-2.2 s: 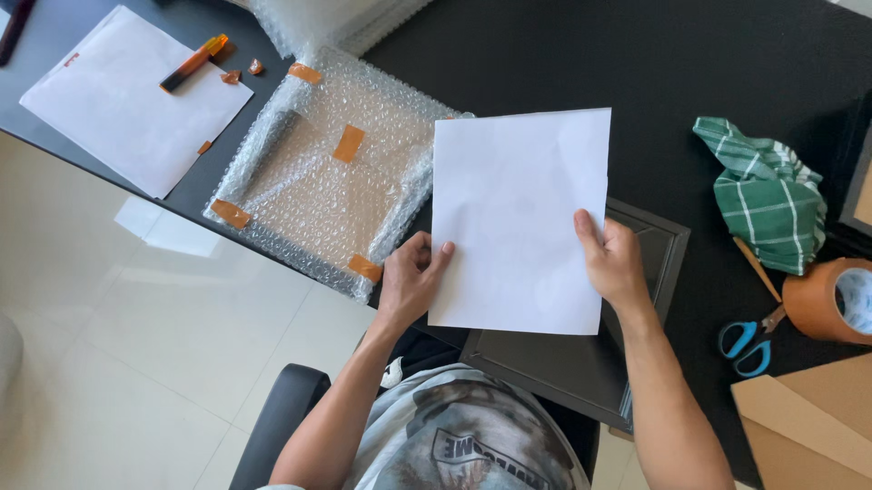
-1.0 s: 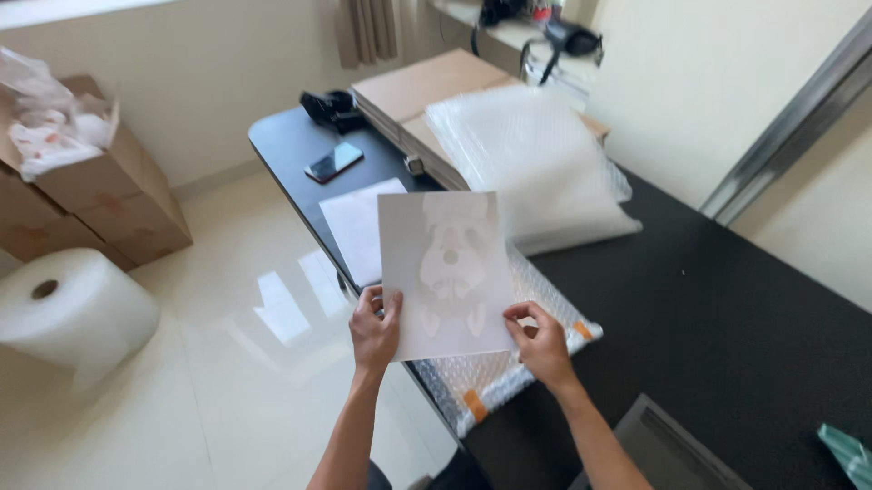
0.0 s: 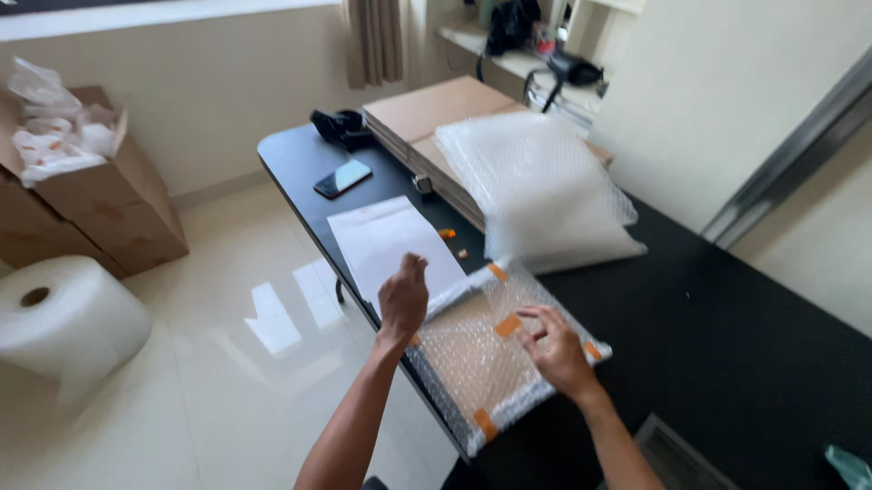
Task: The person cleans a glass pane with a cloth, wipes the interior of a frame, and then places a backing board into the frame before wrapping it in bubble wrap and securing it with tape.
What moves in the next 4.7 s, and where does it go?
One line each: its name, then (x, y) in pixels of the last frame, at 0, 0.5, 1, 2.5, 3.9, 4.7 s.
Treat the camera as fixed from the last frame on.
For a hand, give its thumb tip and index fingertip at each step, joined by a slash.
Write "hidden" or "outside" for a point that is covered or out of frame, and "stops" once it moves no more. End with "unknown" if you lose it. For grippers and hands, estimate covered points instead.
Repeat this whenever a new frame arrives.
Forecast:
dark gray picture frame: (668, 470) (668, 470) outside outside outside outside
clear glass pane: (668, 475) (668, 475) (668, 475) outside outside (749, 482)
green plaid cloth: (852, 470) (852, 470) (852, 470) (852, 470) (852, 470) outside
left hand: (424, 262)/(425, 270) (647, 418)/(663, 402) (670, 465)/(678, 449) (665, 424)/(665, 411) (730, 442)/(749, 461) (677, 395)/(700, 411)
right hand: (518, 332)/(518, 316) outside/(762, 482) outside outside outside outside

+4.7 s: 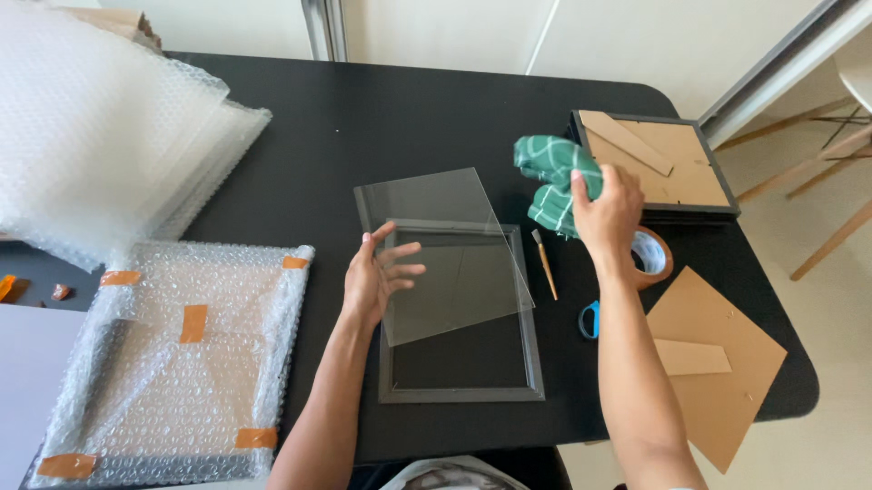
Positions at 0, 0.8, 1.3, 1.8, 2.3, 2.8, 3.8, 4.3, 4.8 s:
clear glass pane: (443, 255) (440, 263) (434, 256) (441, 267) (442, 265) (438, 263) (393, 223) (410, 235) (436, 259)
green plaid cloth: (559, 181) (501, 161) (423, 237) (436, 201) (457, 161) (518, 186) (505, 271) (438, 253) (479, 178)
left hand: (368, 234)/(393, 226) (372, 231)/(402, 223) (367, 231)/(394, 228) (378, 235)/(406, 231) (378, 234)/(407, 225) (372, 232)/(402, 223) (321, 230)/(349, 209) (340, 232)/(366, 214) (363, 233)/(394, 224)
right hand: (577, 176)/(596, 175) (480, 153)/(464, 127) (408, 277)/(386, 243) (411, 227)/(391, 204) (420, 178)/(412, 147) (485, 182)/(491, 164) (467, 286)/(460, 262) (424, 295)/(395, 269) (450, 192)/(443, 168)

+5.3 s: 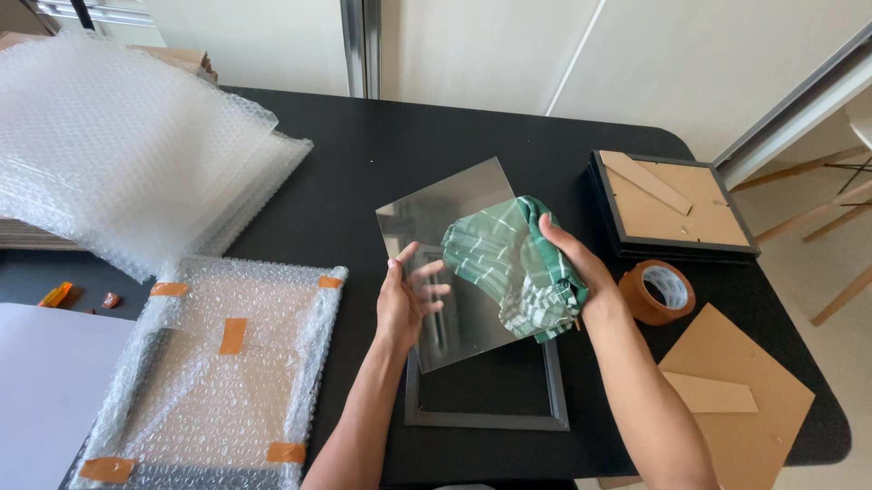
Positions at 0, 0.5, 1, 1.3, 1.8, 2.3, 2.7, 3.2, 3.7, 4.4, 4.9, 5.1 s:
clear glass pane: (463, 263) (465, 210) (464, 273) (462, 271) (460, 275) (469, 270) (474, 284) (469, 268) (454, 251) (449, 259) (462, 260) (463, 267)
green plaid cloth: (518, 265) (524, 232) (502, 294) (466, 287) (526, 202) (479, 242) (444, 242) (437, 270) (480, 312) (625, 232) (446, 257) (482, 232)
left hand: (391, 259)/(414, 245) (372, 250)/(391, 232) (377, 257)/(417, 244) (377, 251)/(401, 230) (370, 253)/(405, 226) (362, 254)/(411, 230) (373, 253)/(430, 240) (360, 260)/(414, 248) (349, 254)/(383, 227) (346, 255)/(386, 229) (353, 263)/(403, 242) (362, 261)/(406, 234)
right hand: (526, 212)/(508, 221) (520, 250)/(527, 237) (498, 323)/(470, 321) (470, 345)/(432, 313) (531, 225)/(514, 198) (466, 273)/(455, 234) (414, 282)/(388, 240) (403, 316)/(398, 297) (451, 362)/(451, 351) (637, 217)/(640, 224) (405, 304)/(400, 282) (434, 258)/(433, 234)

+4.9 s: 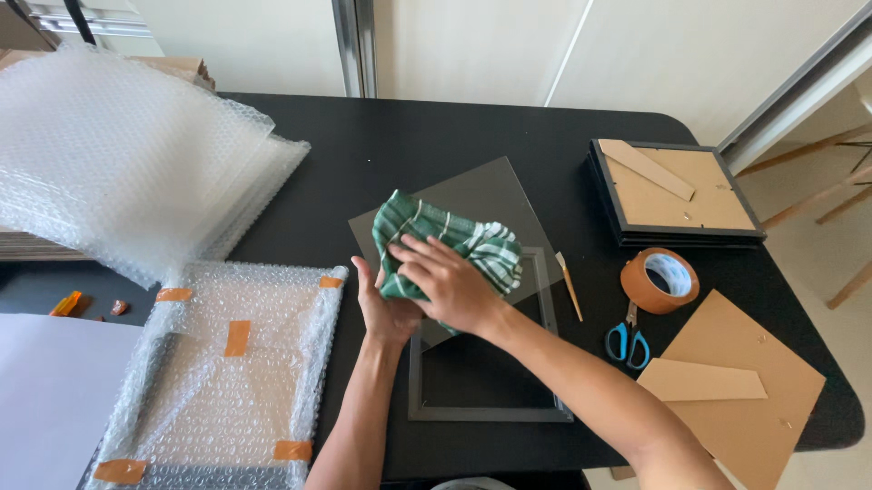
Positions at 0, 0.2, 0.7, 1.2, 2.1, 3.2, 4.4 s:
clear glass pane: (459, 250) (460, 257) (466, 253) (465, 243) (433, 257) (472, 285) (455, 270)
green plaid cloth: (443, 248) (478, 221) (549, 212) (536, 219) (476, 291) (527, 194) (533, 164)
left hand: (351, 258)/(400, 234) (359, 254)/(402, 226) (389, 254)/(404, 221) (392, 265)/(396, 226) (360, 252)/(392, 231) (394, 252)/(435, 239) (367, 248)/(412, 229)
right hand: (404, 296)/(397, 274) (431, 249)/(429, 226) (561, 157)/(557, 175) (521, 194)/(534, 191) (449, 359)/(433, 338) (549, 165)/(550, 161) (568, 143)/(566, 143)

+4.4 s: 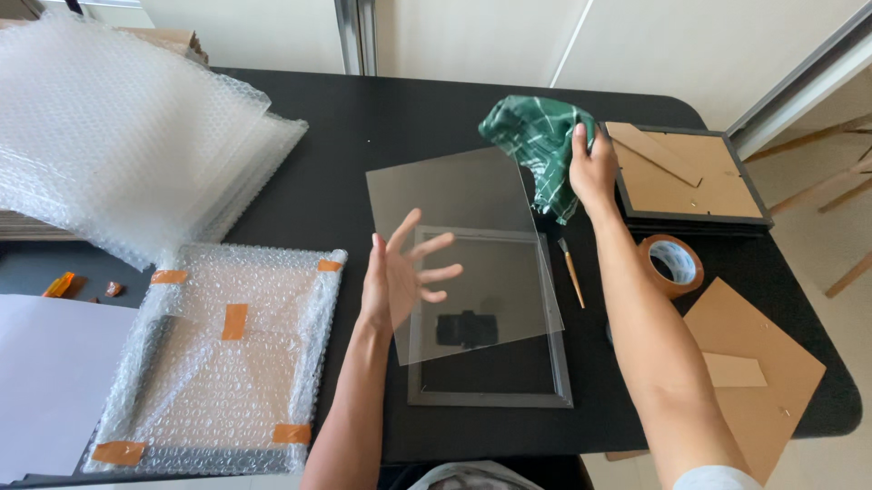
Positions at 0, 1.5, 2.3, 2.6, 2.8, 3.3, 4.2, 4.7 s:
clear glass pane: (463, 255) (604, 302) (749, 376) (740, 375) (741, 374) (744, 364) (740, 343) (740, 343)
green plaid cloth: (542, 147) (505, 173) (505, 173) (505, 173) (505, 173) (505, 173) (505, 173) (498, 174)
left hand: (374, 231)/(419, 211) (538, 245)/(556, 242) (688, 422)/(701, 393) (683, 415)/(704, 391) (683, 416)/(703, 389) (683, 401)/(700, 378) (601, 321)/(608, 299) (424, 274)/(410, 270)
right hand: (582, 125)/(579, 125) (703, 310)/(681, 295) (847, 420)/(818, 407) (813, 416)/(810, 426) (800, 417)/(815, 423) (805, 415)/(829, 419) (698, 287)/(715, 272) (522, 200)/(517, 177)

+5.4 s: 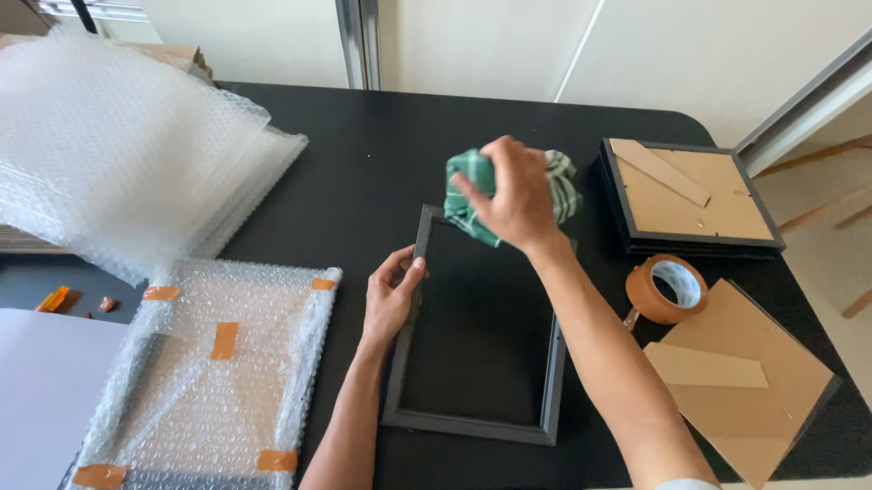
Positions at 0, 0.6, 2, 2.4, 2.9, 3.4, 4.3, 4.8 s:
dark gray picture frame: (481, 327) (473, 314) (454, 285) (453, 315) (449, 313) (456, 331) (482, 361) (479, 362)
green plaid cloth: (501, 193) (478, 186) (465, 307) (465, 307) (458, 300) (500, 221) stops
left hand: (420, 260)/(419, 247) (405, 261)/(406, 243) (372, 252)/(370, 237) (384, 261)/(385, 252) (358, 255)/(368, 247) (390, 269)/(388, 263) (449, 292)/(438, 264) (453, 294)/(462, 268)
right hand: (452, 177)/(482, 160) (444, 184)/(445, 154) (466, 226)/(468, 216) (558, 242)/(564, 233) (454, 359)/(450, 313) (558, 257)/(577, 252) (487, 265)/(479, 258) (481, 271)/(476, 269)

